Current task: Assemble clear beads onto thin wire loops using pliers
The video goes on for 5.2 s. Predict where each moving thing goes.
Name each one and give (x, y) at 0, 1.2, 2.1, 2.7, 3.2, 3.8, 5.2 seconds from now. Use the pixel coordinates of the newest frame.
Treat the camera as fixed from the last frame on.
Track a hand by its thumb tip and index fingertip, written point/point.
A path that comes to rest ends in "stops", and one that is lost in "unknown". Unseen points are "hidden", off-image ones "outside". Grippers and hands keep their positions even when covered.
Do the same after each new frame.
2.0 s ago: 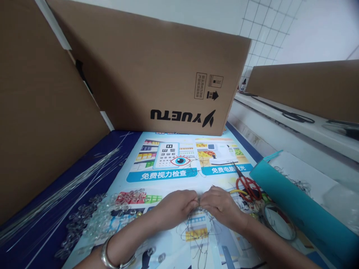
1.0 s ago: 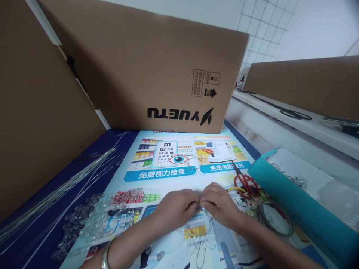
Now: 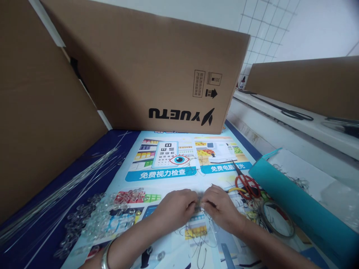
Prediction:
left hand: (192, 203)/(193, 210) (192, 204)/(196, 208) (194, 206)/(194, 210) (194, 205)/(193, 211) (194, 204)/(195, 210) (201, 204)/(202, 210) (196, 210)/(197, 211)
right hand: (203, 202)/(205, 208) (204, 203)/(205, 208) (204, 223)/(205, 220) (208, 216)/(204, 211) (208, 216)/(202, 213) (211, 214)/(210, 214) (206, 203)/(204, 209)

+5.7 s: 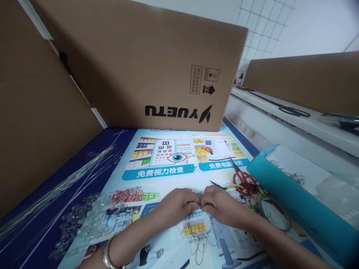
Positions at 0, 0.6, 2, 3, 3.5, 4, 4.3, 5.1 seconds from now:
wire loop piece with clear beads: (199, 216) (199, 216) (197, 217) (193, 217) stops
left hand: (197, 204)/(201, 212) (200, 205)/(202, 212) (193, 207)/(196, 211) (196, 197)/(191, 208) (193, 198)/(191, 208) (192, 197)/(191, 203) (194, 197)/(191, 206) (190, 203)/(189, 208)
right hand: (205, 206)/(206, 213) (206, 208)/(204, 211) (202, 206)/(202, 211) (202, 204)/(200, 210) (200, 208)/(198, 215) (200, 203)/(198, 209) (201, 204)/(199, 209) (199, 207)/(196, 212)

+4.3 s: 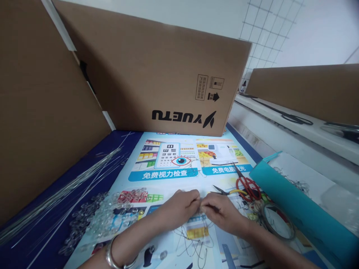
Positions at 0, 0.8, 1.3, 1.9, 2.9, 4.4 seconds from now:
yellow-handled needle-nose pliers: (228, 194) (228, 194) (228, 194) (228, 194) (226, 195) (212, 209)
right hand: (205, 208)/(203, 213) (203, 210)/(199, 216) (203, 210)/(199, 214) (204, 205)/(202, 209) (230, 207)/(227, 198) (220, 210)/(216, 210)

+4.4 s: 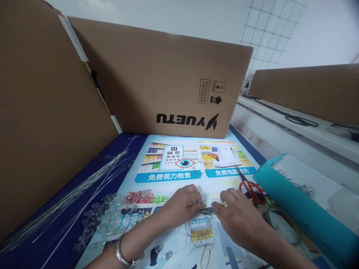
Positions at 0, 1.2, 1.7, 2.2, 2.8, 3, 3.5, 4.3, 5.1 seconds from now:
wire loop piece with clear beads: (199, 220) (201, 221) (202, 221) (203, 221) (204, 222) (204, 222) (205, 223) (208, 223) (208, 224)
left hand: (200, 203)/(201, 209) (202, 204)/(201, 211) (202, 204)/(201, 210) (204, 206)/(204, 211) stops
right hand: (223, 212)/(219, 212) (224, 214)/(217, 207) (225, 215)/(220, 211) (224, 213)/(221, 210) (225, 214)/(222, 211) (226, 212)/(222, 210) (225, 215)/(224, 214) (225, 212)/(222, 209) (226, 215)/(225, 217)

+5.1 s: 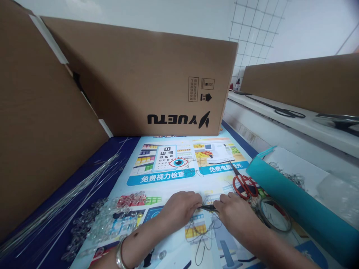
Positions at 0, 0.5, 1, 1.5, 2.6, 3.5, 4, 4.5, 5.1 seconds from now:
yellow-handled needle-nose pliers: (215, 208) (216, 207) (214, 206) (214, 207) (215, 207) (217, 205) (220, 204) (224, 193) (222, 198)
right hand: (220, 210)/(219, 211) (222, 208)/(221, 207) (219, 207)/(219, 206) (219, 208)/(218, 207) (219, 210)/(218, 209) (221, 207)/(221, 206) (223, 206)/(223, 205) (222, 195)/(226, 193) (224, 200)/(224, 198)

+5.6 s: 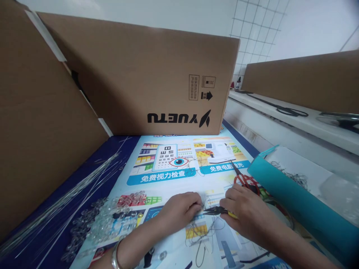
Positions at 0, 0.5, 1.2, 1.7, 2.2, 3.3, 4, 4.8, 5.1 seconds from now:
yellow-handled needle-nose pliers: (220, 211) (217, 210) (216, 210) (216, 211) (218, 210) (228, 195) stops
right hand: (224, 211)/(226, 212) (223, 209)/(223, 210) (221, 210)/(222, 210) (222, 210)/(221, 212) (224, 209)/(225, 212) (213, 212)/(208, 197) stops

